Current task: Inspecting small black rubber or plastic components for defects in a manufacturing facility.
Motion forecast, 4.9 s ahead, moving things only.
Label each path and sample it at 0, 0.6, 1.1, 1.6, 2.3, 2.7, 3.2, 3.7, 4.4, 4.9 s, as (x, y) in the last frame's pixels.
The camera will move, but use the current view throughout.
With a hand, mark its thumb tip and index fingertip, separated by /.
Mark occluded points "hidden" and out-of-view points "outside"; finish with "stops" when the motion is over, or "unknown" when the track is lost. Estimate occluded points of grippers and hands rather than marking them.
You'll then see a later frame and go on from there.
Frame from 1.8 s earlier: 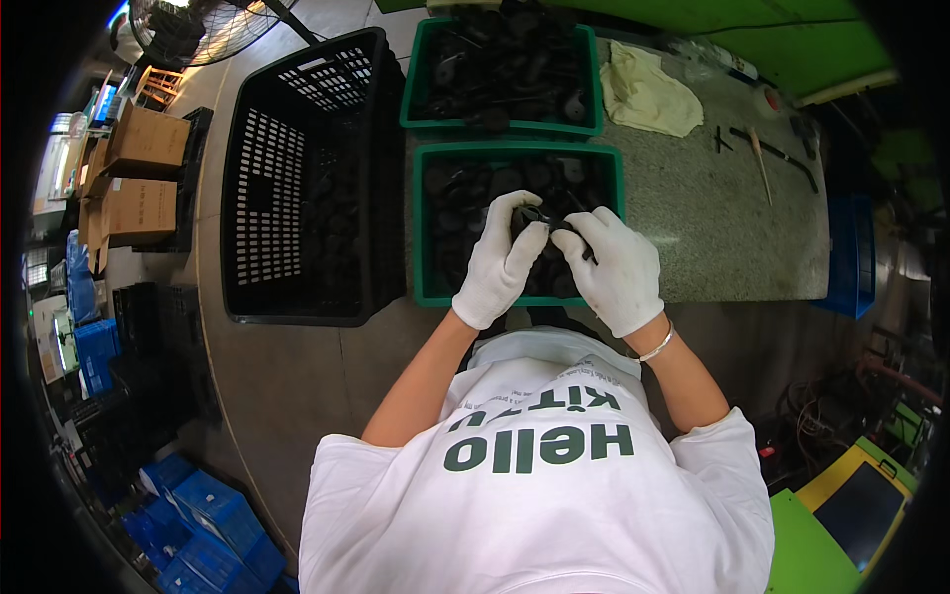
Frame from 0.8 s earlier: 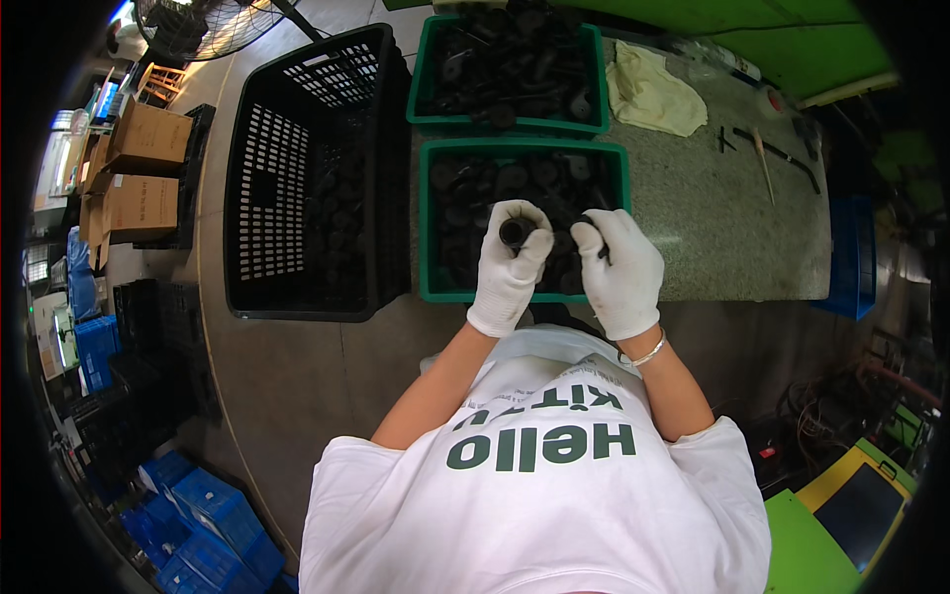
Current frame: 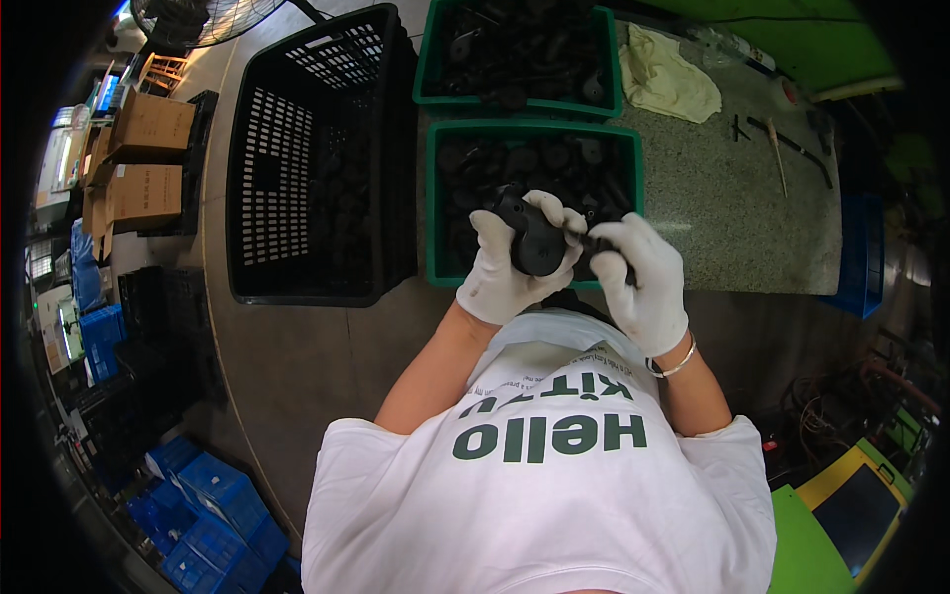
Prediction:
black plastic caster-shaped part: (533, 238) (531, 240) (538, 248) (483, 202) (535, 240) (543, 267) (551, 279) (568, 286) (572, 266) (535, 230)
thin black trimming tools: (604, 248) (572, 275) (572, 256) (625, 226) (593, 211) (627, 259) (640, 268) (645, 266) (655, 257) (639, 215)
left hand: (466, 208)/(556, 221) (489, 277)/(562, 230) (492, 272)/(561, 234) (433, 171)/(483, 184) (535, 252)/(529, 237) (549, 297)/(532, 274) (518, 276)/(525, 257) (544, 293)/(563, 258) (563, 265)/(583, 238) (518, 216)/(510, 219)
right hand: (593, 254)/(593, 238) (579, 280)/(591, 314) (581, 241)/(602, 299) (588, 249)/(594, 241) (587, 225)/(594, 208) (615, 278)/(628, 244) (613, 281)/(630, 252) (619, 273)/(629, 252) (647, 258)/(646, 236) (620, 253)/(631, 217)

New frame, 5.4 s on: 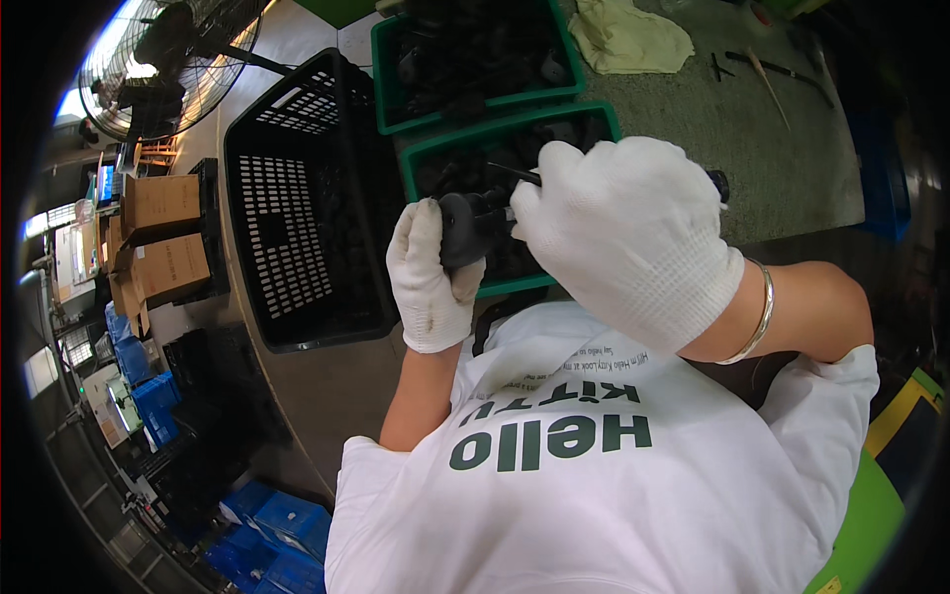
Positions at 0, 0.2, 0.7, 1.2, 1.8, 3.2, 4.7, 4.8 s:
thin black trimming tools: (522, 190) (508, 171) (539, 204) (531, 205) (562, 177) hidden (490, 208) (491, 211)
left hand: (422, 199)/(452, 225) (460, 223)/(449, 208) (417, 191)/(455, 232) (434, 196)/(462, 223) (426, 209)/(445, 241) (419, 255)/(414, 252) (436, 257)/(430, 249) (439, 256)/(433, 248)
right hand: (558, 221)/(580, 217) (568, 210)/(569, 198) (567, 217)/(602, 202) (578, 218)/(590, 211) (587, 181)/(618, 171) (582, 145)/(600, 134) (473, 222)/(484, 229) (472, 222)/(482, 230)

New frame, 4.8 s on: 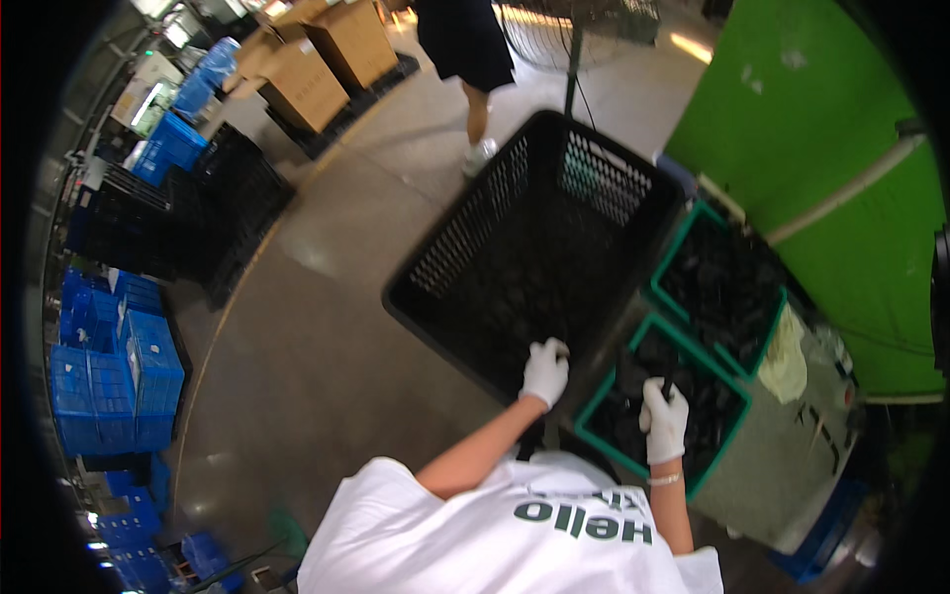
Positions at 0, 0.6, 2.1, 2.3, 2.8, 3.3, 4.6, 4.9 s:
black plastic caster-shaped part: (635, 371) (616, 358) (627, 383) (636, 377) (650, 378) (678, 408) (147, 424) hidden
thin black trimming tools: (667, 388) (653, 370) (663, 393) (676, 388) (664, 424) (709, 433) (440, 319) (374, 265)
left hand: (562, 360)/(563, 351) (573, 359)/(568, 354) (584, 365)/(581, 362) (584, 351)/(582, 343) (662, 380)/(660, 367) (687, 420)/(683, 404) (167, 457)/(162, 442) (127, 438)/(109, 444)
right hand: (651, 382)/(646, 390) (633, 366)/(631, 372) (642, 390)/(641, 395) (654, 384)/(651, 388) (652, 421)/(665, 411) (699, 436)/(707, 435) (433, 334)/(437, 330) (370, 277)/(377, 279)

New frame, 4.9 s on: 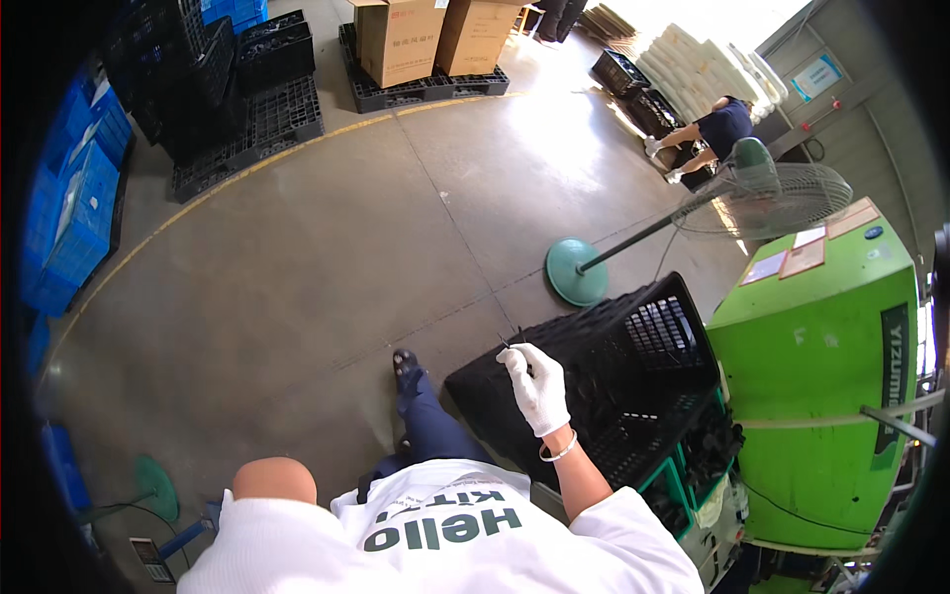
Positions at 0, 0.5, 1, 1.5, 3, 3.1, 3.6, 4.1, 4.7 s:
black plastic caster-shaped part: hidden hidden hidden (568, 124) (605, 556) (607, 561) (646, 585) (658, 569) (675, 535)
thin black trimming tools: (512, 343) (496, 206) (518, 150) (589, 178) (601, 584) (607, 586) outside (638, 588) (685, 549)
right hand: (508, 355)/(504, 355) (494, 209)/(490, 214) (519, 153)/(520, 162) (583, 165)/(580, 185) (599, 570)/(590, 563) (607, 573)/(597, 567) outside (637, 583)/(638, 587) (681, 545)/(672, 568)

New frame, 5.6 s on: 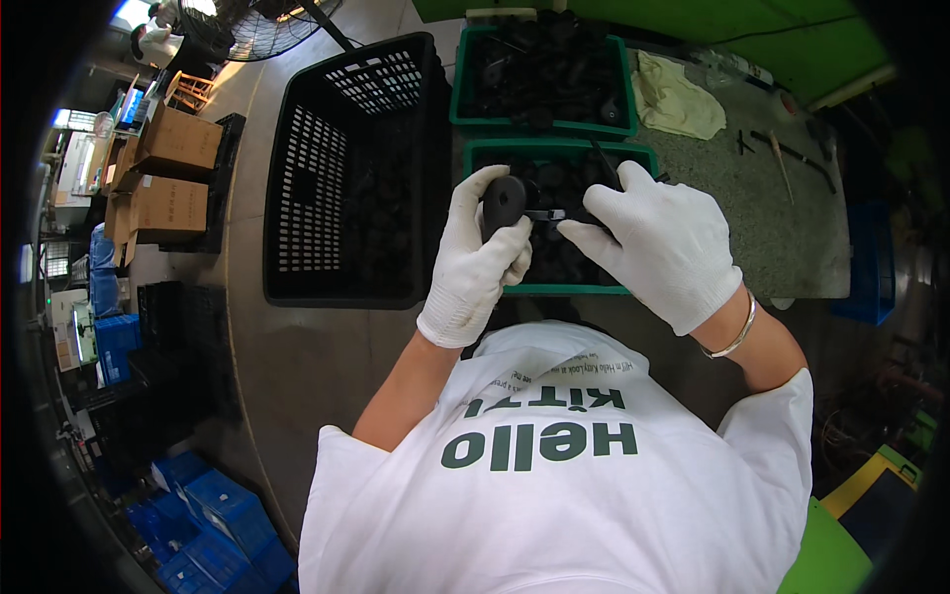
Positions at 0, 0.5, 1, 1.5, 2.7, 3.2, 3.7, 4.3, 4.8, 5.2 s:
black plastic caster-shaped part: (503, 206) (475, 229) (473, 287) (461, 274) (466, 298) (466, 296) (478, 303) (459, 304) (461, 300) (465, 300)
thin black trimming tools: (582, 208) (576, 200) (576, 261) (566, 248) (554, 266) (554, 269) (554, 269) (563, 275) (559, 274) (554, 274)
left hand: (523, 223)/(504, 175) (503, 235)/(453, 186) (491, 273)/(453, 276) (483, 264)/(439, 271) (487, 282)/(466, 305) (487, 283)/(467, 301) (494, 296)/(474, 304) (506, 303)/(424, 295) (496, 294)/(443, 297) (486, 286)/(468, 302)
right hand: (579, 232)/(615, 223) (557, 245)/(592, 224) (581, 231)/(584, 244) (542, 241)/(548, 209) (536, 262)/(528, 232) (511, 286)/(518, 237) (522, 276)/(523, 231) (532, 279)/(530, 240) (529, 275)/(526, 241) (516, 291)/(515, 240)

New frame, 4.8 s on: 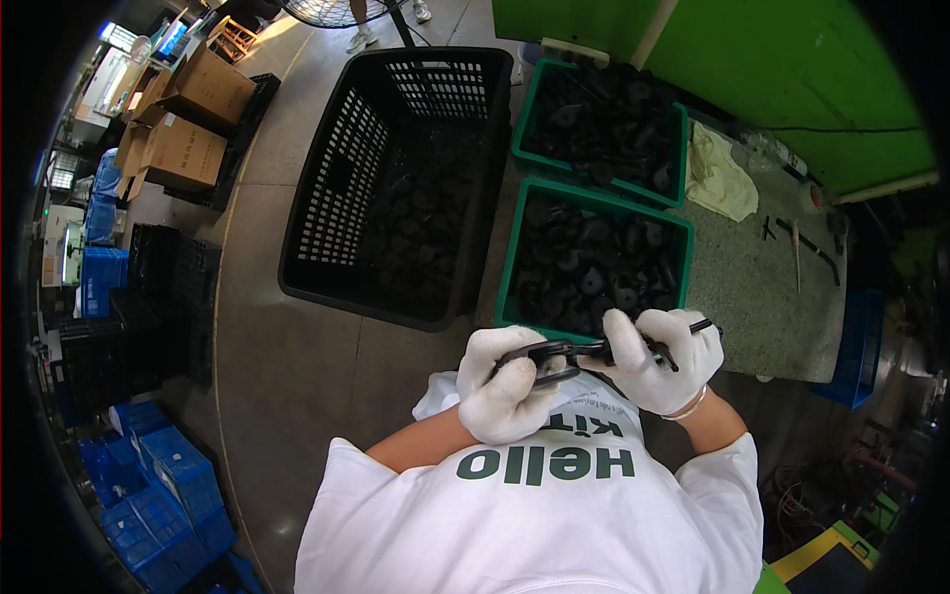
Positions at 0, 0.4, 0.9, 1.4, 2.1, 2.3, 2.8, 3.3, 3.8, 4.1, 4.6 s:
black plastic caster-shaped part: (545, 361) (537, 355) (533, 349) (399, 254) hidden hidden hidden hidden hidden hidden hidden
black plastic caster-shaped part: hidden hidden hidden hidden (560, 251) (542, 263) (533, 266) (531, 265) (546, 301) (529, 295) (514, 292)
thin black trimming tools: (626, 349) (616, 345) (609, 335) (624, 252) (592, 258) (597, 251) (582, 271) (580, 267) (646, 257) (635, 301) (613, 300)
left hand: (569, 357)/(540, 360) (558, 346)/(540, 358) (559, 342)/(541, 343) (412, 263)/(387, 241) (544, 275)/(542, 227) (566, 267)/(556, 241) (541, 281)/(538, 255) (542, 277)/(534, 259) (508, 272)/(572, 265) (480, 262)/(550, 263) (479, 279)/(529, 263)
right hand: (594, 341)/(609, 316) (572, 349)/(594, 309) (564, 346)/(590, 306) (610, 250)/(617, 241) (583, 231)/(586, 259) (582, 251)/(580, 272) (563, 285)/(591, 277) (562, 273)/(594, 278) (622, 257)/(630, 259) (601, 297)/(610, 285) (593, 321)/(600, 303)

